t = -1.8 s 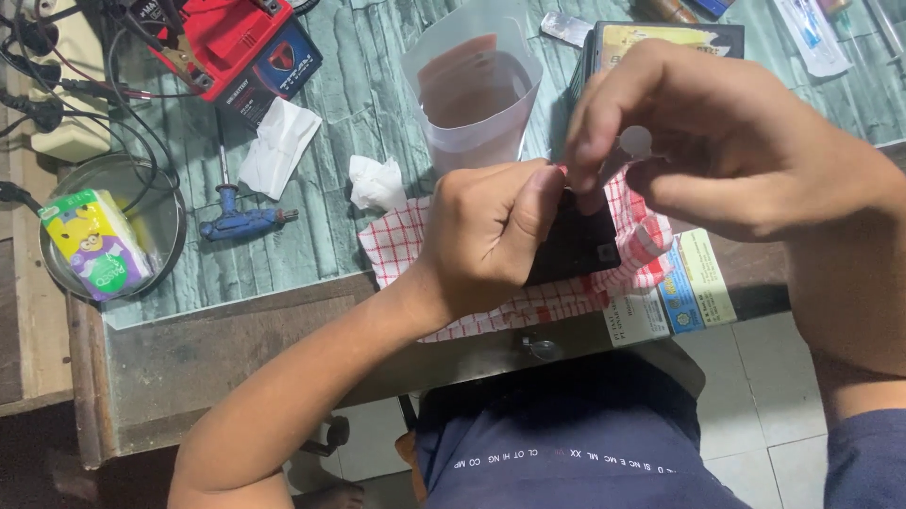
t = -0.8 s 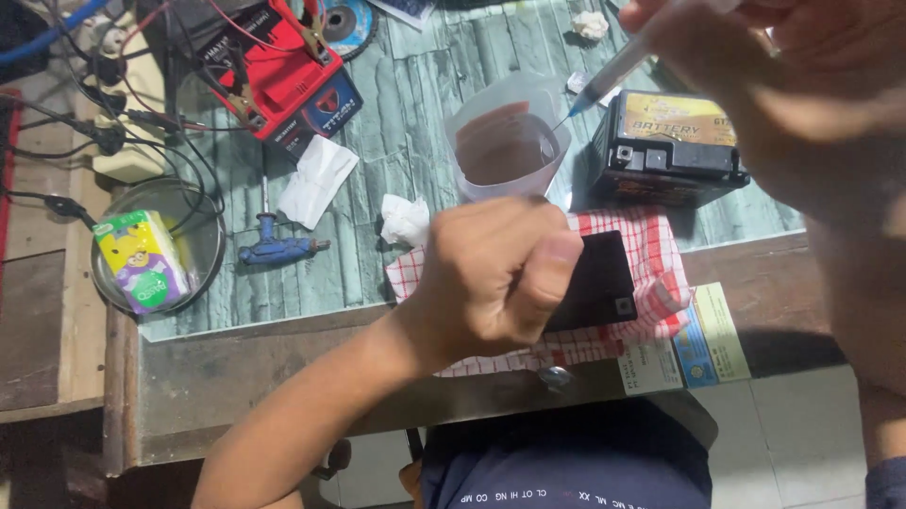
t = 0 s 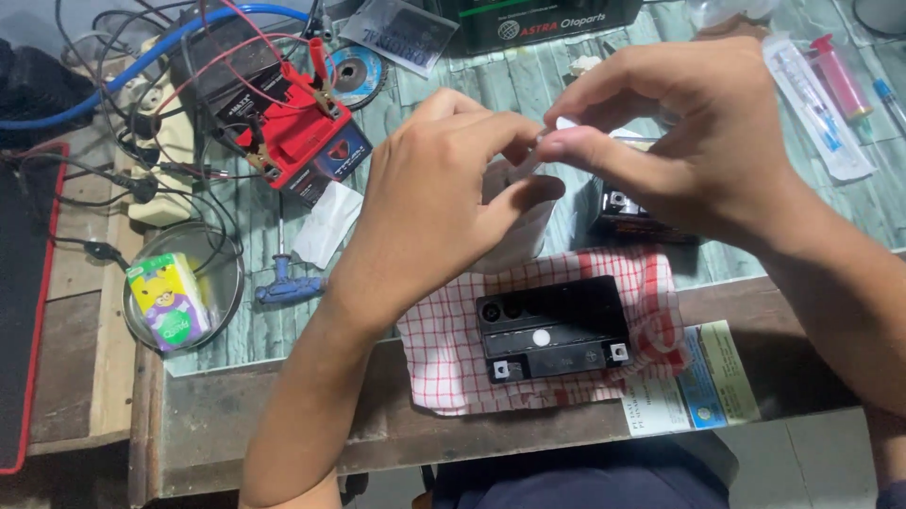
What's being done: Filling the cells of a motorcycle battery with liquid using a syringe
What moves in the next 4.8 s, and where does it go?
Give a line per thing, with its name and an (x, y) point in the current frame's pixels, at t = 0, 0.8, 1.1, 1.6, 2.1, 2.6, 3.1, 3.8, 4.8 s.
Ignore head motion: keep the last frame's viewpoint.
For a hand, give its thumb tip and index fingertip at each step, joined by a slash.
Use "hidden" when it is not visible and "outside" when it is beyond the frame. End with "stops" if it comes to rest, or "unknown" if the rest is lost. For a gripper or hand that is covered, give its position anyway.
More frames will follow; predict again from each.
clear plastic syringe with blue needle hub: (539, 153) (543, 161) (550, 160) (554, 155) (559, 151) (566, 151) (568, 152) (559, 160) (538, 163)
left hand: (551, 181)/(535, 168) (551, 171)/(533, 165) (541, 176)/(536, 172) (538, 175)/(530, 183) (542, 177)/(523, 180) (537, 180)/(531, 179) (542, 183)/(525, 186) (535, 190)/(522, 183) (524, 192)/(494, 203)
right hand: (536, 147)/(561, 122) (567, 139)/(595, 116) (578, 132)/(608, 113) (580, 118)/(628, 100) (603, 104)/(656, 89) (625, 94)/(668, 82) (618, 95)/(675, 81) (626, 102)/(677, 90) (537, 163)/(578, 119)

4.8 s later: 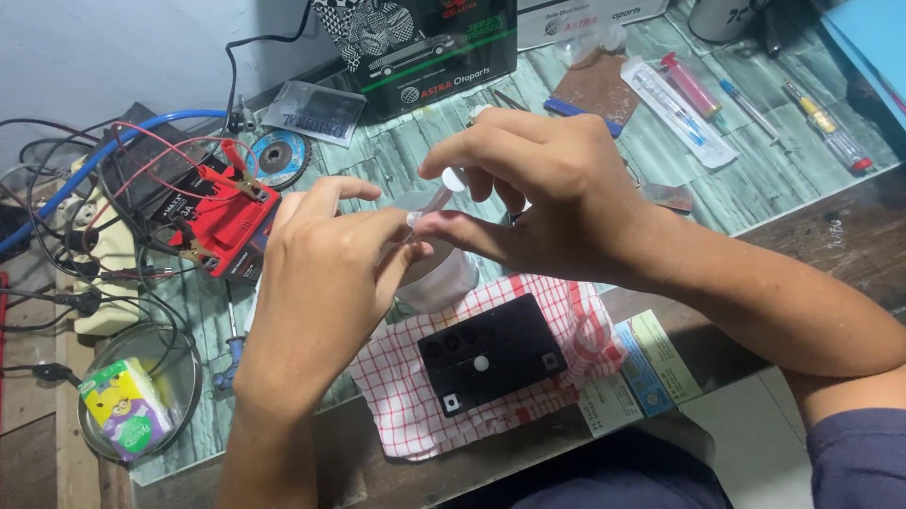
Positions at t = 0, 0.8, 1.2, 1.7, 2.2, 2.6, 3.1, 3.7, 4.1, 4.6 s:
clear plastic syringe with blue needle hub: (423, 215) (430, 217) (423, 222) (433, 212) (438, 214) (431, 216) (433, 210) (461, 160) (460, 161) (462, 172)
left hand: (424, 240)/(402, 254) (424, 241)/(410, 230) (414, 241)/(407, 225) (431, 246)/(408, 237) (431, 248)/(409, 240) (415, 242)/(407, 237) (418, 240)/(410, 233) (395, 229)/(379, 225) (393, 221)/(379, 210) (400, 220)/(384, 203)
right hand: (415, 218)/(435, 177) (415, 239)/(439, 212) (416, 228)/(441, 209) (417, 221)/(460, 202) (418, 223)/(443, 207) (412, 244)/(434, 209) (425, 220)/(432, 204) (432, 179)/(443, 161) (433, 185)/(451, 168) (431, 200)/(447, 183)

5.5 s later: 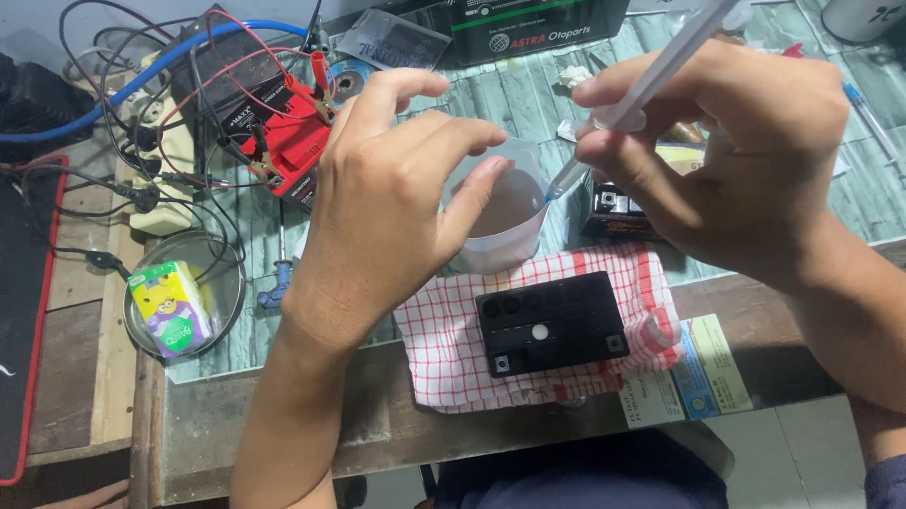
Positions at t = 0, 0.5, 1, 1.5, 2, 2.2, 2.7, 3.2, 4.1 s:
clear plastic syringe with blue needle hub: (620, 113) (648, 106) (600, 141) (579, 173) (608, 177) (612, 162) (705, 95) (790, 122) (666, 206)
left hand: (501, 161)/(493, 142) (512, 244)/(504, 86) (497, 221)/(511, 112) (506, 224)/(511, 116) (507, 237)/(510, 120) (515, 245)/(508, 121) (511, 245)/(506, 109) (499, 175)/(473, 119) (532, 409)/(502, 357)
right hand: (575, 128)/(608, 111) (592, 123)/(621, 87) (557, 138)/(582, 126) (540, 182)/(553, 168) (554, 188)/(578, 167) (556, 185)/(582, 153) (664, 118)/(658, 65) (755, 135)/(773, 213) (674, 208)/(722, 225)

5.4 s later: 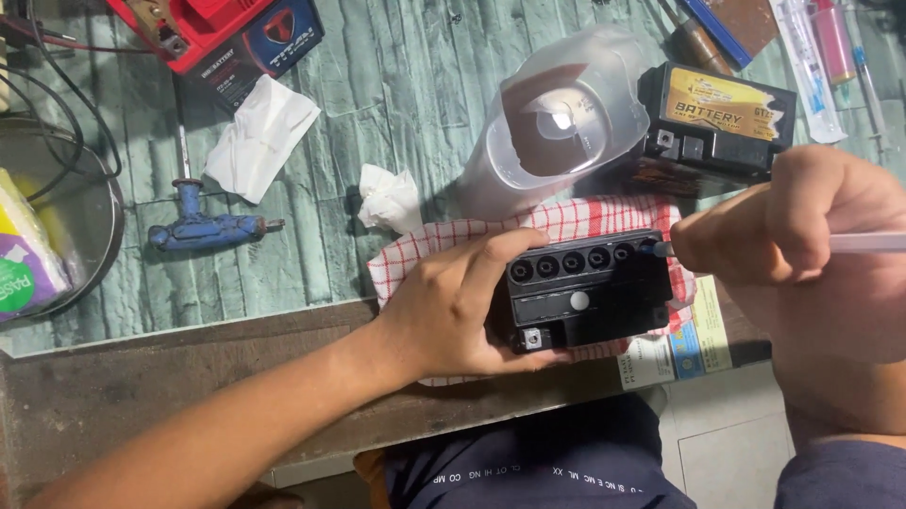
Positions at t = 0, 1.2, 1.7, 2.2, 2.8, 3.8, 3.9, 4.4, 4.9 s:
clear plastic syringe with blue needle hub: (800, 245) (860, 272) (845, 263) (848, 257) (831, 253) (817, 249) (816, 248) (805, 243) (803, 243)
right hand: (853, 222)/(798, 266) outside/(833, 235) outside/(828, 229) outside/(828, 226) outside/(818, 219) (864, 218)/(816, 218) (855, 217)/(812, 214) (821, 215)/(806, 205) (816, 219)/(809, 199)

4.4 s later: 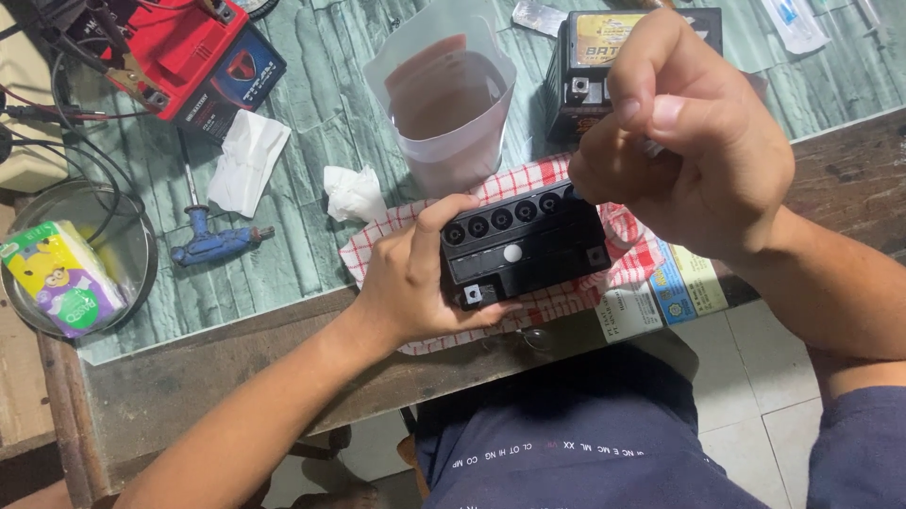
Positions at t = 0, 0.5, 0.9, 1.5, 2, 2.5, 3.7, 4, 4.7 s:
clear plastic syringe with blue needle hub: (644, 150) (642, 150) (641, 151) (593, 159) (707, 68) outside (454, 31) (449, 39) (445, 61)
left hand: (514, 305)/(468, 204) (514, 305)/(468, 204) (516, 305)/(468, 203) (516, 307)/(467, 204) (518, 307)/(469, 203) (510, 324)/(473, 201) (472, 24)/outside (461, 10)/(386, 27) outside/(364, 58)
right hand: (648, 120)/(639, 114) (649, 125)/(634, 108) (644, 126)/(629, 116) (651, 176)/(598, 71) (657, 115)/(644, 55) (484, 10)/outside (436, 54)/(471, 36) (433, 63)/(474, 51) (440, 66)/(475, 77)

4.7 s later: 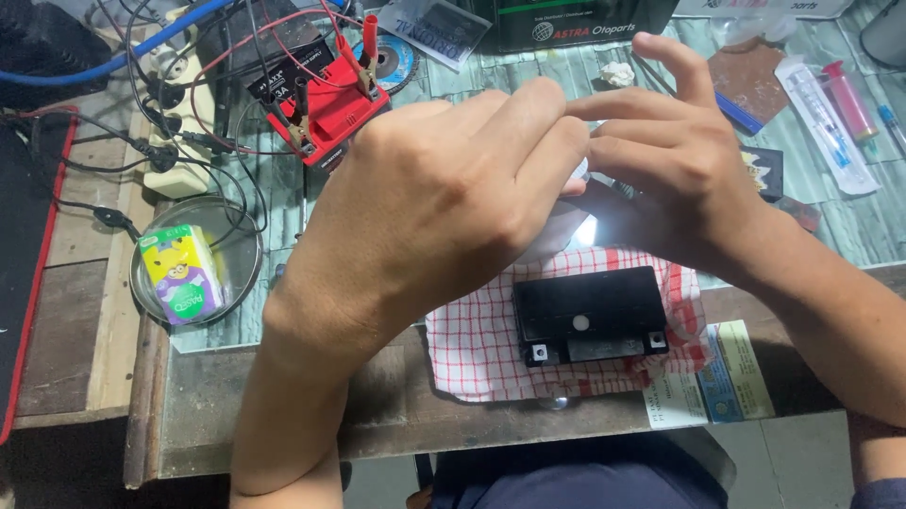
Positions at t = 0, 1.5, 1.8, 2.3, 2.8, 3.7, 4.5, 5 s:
clear plastic syringe with blue needle hub: (576, 171) (564, 170) (560, 170) (550, 175) (549, 179) (547, 178) (547, 178) (557, 172)
left hand: (536, 121)/(532, 166) (505, 109)/(509, 167) (568, 133)/(506, 165) (577, 148)/(499, 159) (570, 152)/(495, 165) (561, 156)/(494, 149) (559, 154)/(499, 150) (591, 166)/(532, 152)
right hand: (558, 168)/(582, 179) (543, 177)/(579, 190) (542, 179)/(573, 192) (548, 171)/(565, 189) (534, 192)/(553, 188) (534, 197)/(550, 185) (534, 200)/(552, 187) (542, 185)/(560, 181)

